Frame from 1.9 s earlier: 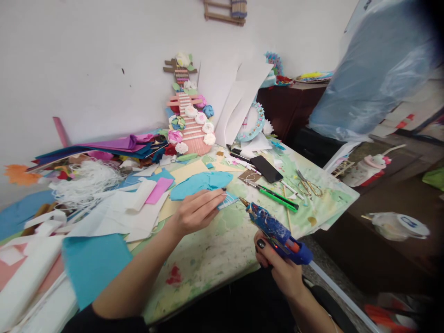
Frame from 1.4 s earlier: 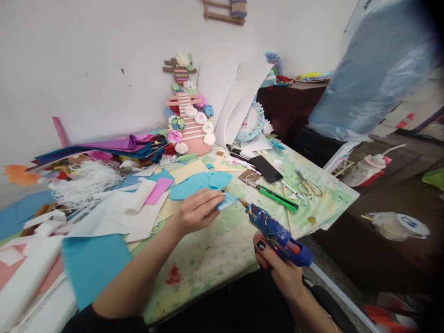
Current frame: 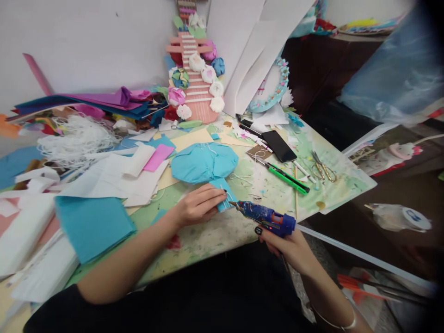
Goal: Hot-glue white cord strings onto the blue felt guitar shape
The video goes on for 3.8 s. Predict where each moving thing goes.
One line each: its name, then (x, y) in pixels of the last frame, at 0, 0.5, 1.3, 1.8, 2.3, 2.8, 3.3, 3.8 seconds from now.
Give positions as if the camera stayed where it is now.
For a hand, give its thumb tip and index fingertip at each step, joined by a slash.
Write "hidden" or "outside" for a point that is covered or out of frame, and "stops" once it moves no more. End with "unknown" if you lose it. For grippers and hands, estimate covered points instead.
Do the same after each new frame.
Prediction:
blue hot glue gun: (267, 218) (263, 219) (261, 218) (257, 215) (259, 218) (261, 220) (260, 220) (257, 217)
right hand: (256, 229)/(260, 232) (255, 233)/(259, 232) (254, 231)/(256, 233) (248, 225)/(250, 229) unknown

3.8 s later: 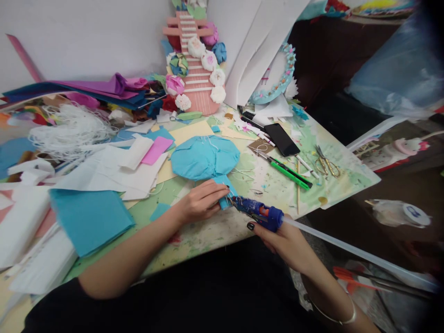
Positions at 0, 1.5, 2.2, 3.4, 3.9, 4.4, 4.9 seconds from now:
blue hot glue gun: (259, 213) (282, 227) (281, 226) (259, 213) (261, 215) (253, 210) (304, 199)
blue felt guitar shape: (205, 158) (205, 156) (205, 155) (205, 157) (205, 157) (204, 157) (202, 138)
left hand: (219, 200)/(232, 193) (222, 197)/(229, 191) (217, 195)/(226, 192) (221, 200)/(225, 195) (220, 199)/(226, 193) (217, 199)/(223, 188) (211, 153)/(211, 149)
right hand: (250, 224)/(250, 225) (269, 240)/(269, 237) (269, 241)/(268, 232) (248, 224)/(249, 226) (251, 227)/(251, 229) (245, 220)/(247, 222) (287, 207)/(283, 219)

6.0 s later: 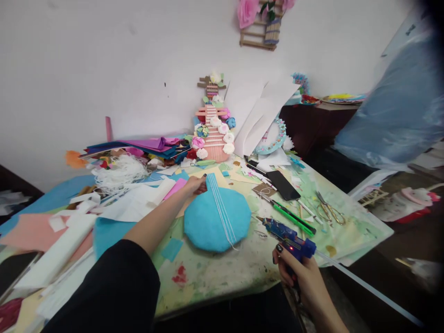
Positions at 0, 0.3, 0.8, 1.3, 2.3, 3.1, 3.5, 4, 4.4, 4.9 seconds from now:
blue hot glue gun: (289, 239) (284, 239) (284, 239) (285, 244) (260, 253) (253, 255) stops
white cord string: (220, 213) (220, 213) (220, 213) (221, 221) (220, 225) (219, 224) (219, 224) (216, 225) stops
left hand: (211, 173)/(207, 186) (214, 208)/(208, 217) (232, 254)/(232, 247) (229, 255)/(233, 257) (233, 263)/(231, 259) (229, 264)/(230, 268) stops
right hand: (279, 246)/(277, 263) (275, 245)/(274, 261) (274, 247)/(272, 262) (272, 253)/(270, 267) (252, 264)/(260, 281) (244, 266)/(254, 277) stops

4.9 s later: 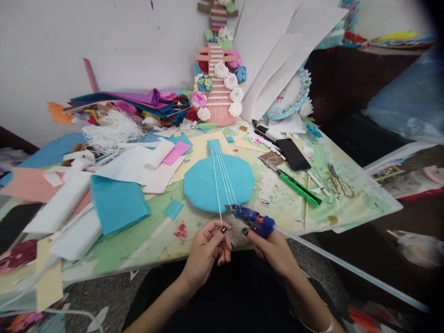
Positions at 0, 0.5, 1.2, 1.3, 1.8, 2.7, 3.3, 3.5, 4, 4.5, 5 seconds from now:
blue hot glue gun: (254, 220) (257, 225) (255, 223) (254, 222) (257, 226) (257, 228) (255, 232) (265, 230) (275, 228) (276, 228) (292, 214)
left hand: (228, 227)/(228, 230) (231, 229)/(231, 231) (227, 229)/(230, 232) (227, 229)/(230, 232) (229, 230)/(231, 233) (228, 231)/(230, 234) (230, 231)/(233, 234) (234, 231)/(237, 234) (236, 232)/(237, 235) stops
right hand: (245, 230)/(252, 238) (247, 235)/(253, 242) (246, 233)/(253, 243) (245, 232)/(253, 242) (248, 237)/(254, 246) (247, 237)/(256, 249) (247, 240)/(250, 247) (254, 239)/(256, 242) (262, 236)/(264, 244) (263, 236)/(265, 243) (268, 222)/(273, 222)

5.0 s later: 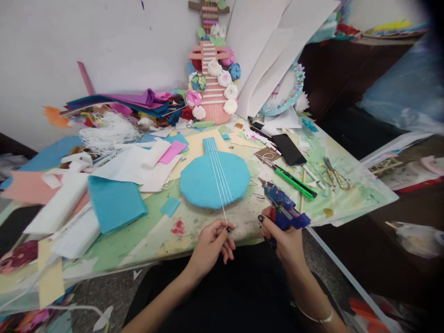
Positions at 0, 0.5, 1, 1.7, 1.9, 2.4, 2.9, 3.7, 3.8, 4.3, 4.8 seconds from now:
blue hot glue gun: (285, 206) (265, 177) (263, 174) (248, 169) (243, 167) (230, 175) (262, 171) (258, 201) (253, 199) (247, 196) (246, 195)
blue felt guitar shape: (215, 179) (215, 179) (215, 179) (194, 164) (189, 164) (193, 152) (223, 149) (218, 167) stops
white cord string: (219, 189) (219, 188) (218, 188) (208, 170) (200, 169) (193, 168) (222, 156) (222, 178) stops
left hand: (233, 227)/(233, 229) (232, 227)/(231, 228) (231, 226)/(231, 227) (199, 191)/(202, 200) (188, 186)/(193, 190) (180, 166)/(186, 167) (209, 148)/(213, 153) (215, 166)/(219, 171) stops
right hand: (262, 215)/(266, 215) (246, 180)/(252, 181) (243, 180)/(253, 180) unknown

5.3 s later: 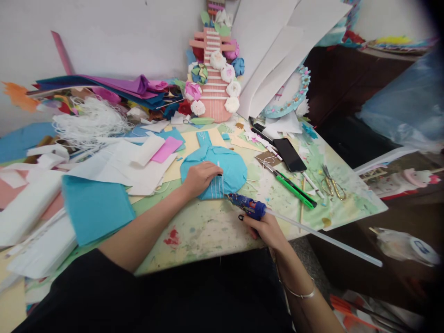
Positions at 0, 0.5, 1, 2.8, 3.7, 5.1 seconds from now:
blue hot glue gun: (249, 206) (251, 207) (251, 204) hidden (245, 198) (244, 182)

